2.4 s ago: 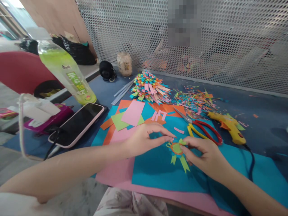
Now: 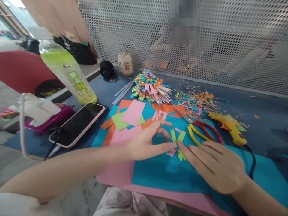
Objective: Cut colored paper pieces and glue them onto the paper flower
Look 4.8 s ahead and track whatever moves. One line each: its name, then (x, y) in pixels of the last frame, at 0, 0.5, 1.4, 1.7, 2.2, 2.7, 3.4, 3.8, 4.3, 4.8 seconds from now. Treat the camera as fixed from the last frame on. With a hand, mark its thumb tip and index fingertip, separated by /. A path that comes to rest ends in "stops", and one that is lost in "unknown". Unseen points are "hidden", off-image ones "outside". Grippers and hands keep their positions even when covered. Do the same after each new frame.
paper flower with green ribbon tails: (177, 145) (180, 149) (185, 129) (176, 140) (171, 147) (182, 131) stops
yellow hot glue gun: (230, 125) (230, 125) (230, 125) (230, 125) (230, 125) (230, 125) (230, 125) (230, 125) (230, 125) (229, 119)
left hand: (173, 146)/(174, 126) (170, 138)/(176, 126) (156, 115)/(158, 111) (159, 124)/(164, 112) (155, 120)/(163, 107) (158, 124)/(163, 108) (154, 122)/(163, 117) (157, 122)/(165, 117) (157, 125)/(166, 119) (163, 125)/(164, 114)
right hand: (195, 158)/(180, 149) (185, 146)/(185, 153) (192, 134)/(188, 131) (186, 144)/(176, 138) (181, 148)/(169, 142) (190, 134)/(196, 147) (208, 118)/(208, 113) (199, 124)/(195, 120) (202, 128)/(208, 136) (220, 116)/(235, 123)

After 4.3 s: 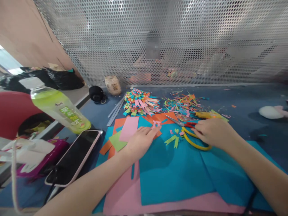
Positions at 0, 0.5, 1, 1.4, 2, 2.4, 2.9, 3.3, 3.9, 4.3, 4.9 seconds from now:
yellow hot glue gun: (210, 116) (211, 116) (216, 115) (209, 101) (196, 118) (192, 119) (192, 119) (192, 119) (191, 119) stops
left hand: (153, 136)/(160, 128) (158, 135)/(157, 125) (159, 134)/(156, 129) (162, 138)/(158, 131) (160, 137)/(158, 130) stops
right hand: (192, 129)/(200, 135) (203, 115)/(217, 118) (212, 115)/(221, 120) (205, 115)/(221, 99) (196, 130)/(200, 114) (194, 130)/(207, 117) (195, 129)/(207, 118) stops

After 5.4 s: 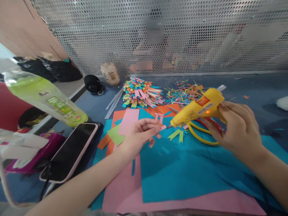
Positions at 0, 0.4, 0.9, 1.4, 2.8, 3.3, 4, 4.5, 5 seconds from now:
paper flower with green ribbon tails: (180, 131) (180, 131) (180, 131) (180, 129) (190, 128) (190, 124) (192, 128) (185, 139) (184, 140)
yellow hot glue gun: (202, 107) (220, 108) (221, 111) (223, 115) stops
small pink paper strip: (163, 127) (164, 128) (164, 128) (165, 129) (165, 129) (165, 128) (166, 130) (173, 138) (173, 141)
left hand: (162, 127)/(159, 124) (163, 128)/(160, 125) (164, 128)/(160, 125) (165, 129)/(161, 126) (163, 128)/(161, 124) (163, 130)/(161, 125) (165, 131)/(162, 126) (171, 138)/(170, 133) (173, 141)/(171, 134)
right hand: (203, 121)/(219, 101) (218, 112)/(234, 111) (195, 121)/(201, 115) (183, 136)/(182, 131) (191, 127)/(190, 117) (193, 121)/(196, 118) (187, 132)/(189, 128) (181, 145)/(185, 141) (180, 146)/(184, 141)

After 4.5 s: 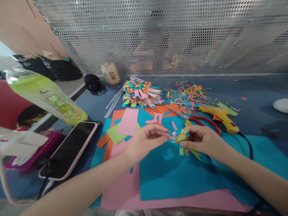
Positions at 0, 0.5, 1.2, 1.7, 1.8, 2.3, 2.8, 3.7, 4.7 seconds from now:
paper flower with green ribbon tails: (182, 138) (181, 139) (181, 139) (182, 139) (182, 139) (182, 140) (182, 140) (182, 140) (185, 148)
small pink paper strip: (171, 137) (171, 140) (171, 141) (169, 143) (169, 143) (170, 143) (171, 142) (171, 143) (184, 165)
left hand: (169, 137)/(168, 132) (171, 140)/(169, 134) (172, 139)/(172, 132) (171, 137)/(174, 132) (171, 137)/(174, 132) (173, 139)/(173, 132) stops
right hand: (179, 144)/(182, 140) (178, 145)/(182, 141) (180, 145)/(183, 140) (179, 145)/(182, 141) (179, 145)/(181, 141) (179, 145)/(181, 141) (179, 145)/(182, 142) (179, 145)/(182, 142) (187, 146)/(186, 148)

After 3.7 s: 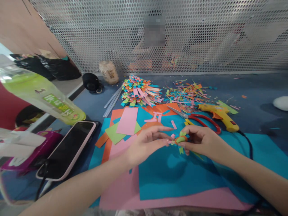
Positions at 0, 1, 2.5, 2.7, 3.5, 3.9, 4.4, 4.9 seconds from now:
paper flower with green ribbon tails: (181, 139) (184, 148) (162, 125) (162, 125) stops
yellow hot glue gun: (219, 113) (219, 113) (215, 110) (213, 110) (194, 113) (194, 114) (195, 113) (194, 116)
small pink paper strip: (170, 142) (183, 164) (165, 136) (164, 136) (163, 138) stops
left hand: (171, 141)/(174, 130) (171, 138)/(172, 130) (161, 128)/(151, 117) (161, 128)/(150, 118) (159, 126)/(151, 119) stops
right hand: (178, 144)/(181, 141) (187, 145)/(185, 147) (210, 112)/(220, 118) unknown

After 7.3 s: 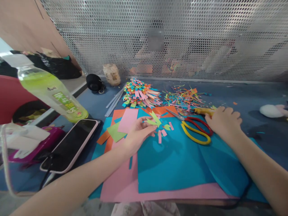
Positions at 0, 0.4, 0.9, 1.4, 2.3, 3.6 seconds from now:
paper flower with green ribbon tails: (161, 125) (169, 137) (177, 130) (177, 137) (179, 151) (179, 151)
yellow hot glue gun: (207, 112) (212, 115) stops
small pink paper strip: (160, 137) (164, 150) (171, 123) hidden hidden (172, 167)
left hand: (159, 125)/(152, 119) (168, 136)/(162, 127) (156, 129)/(154, 122) (160, 143)/(172, 129) (171, 155)/(175, 146) (167, 141)/(167, 129)
right hand: (204, 111)/(214, 109) (179, 137)/(170, 135) (177, 134)/(176, 135) (177, 141)/(178, 143) (188, 151)/(178, 150) (191, 153)/(180, 151)

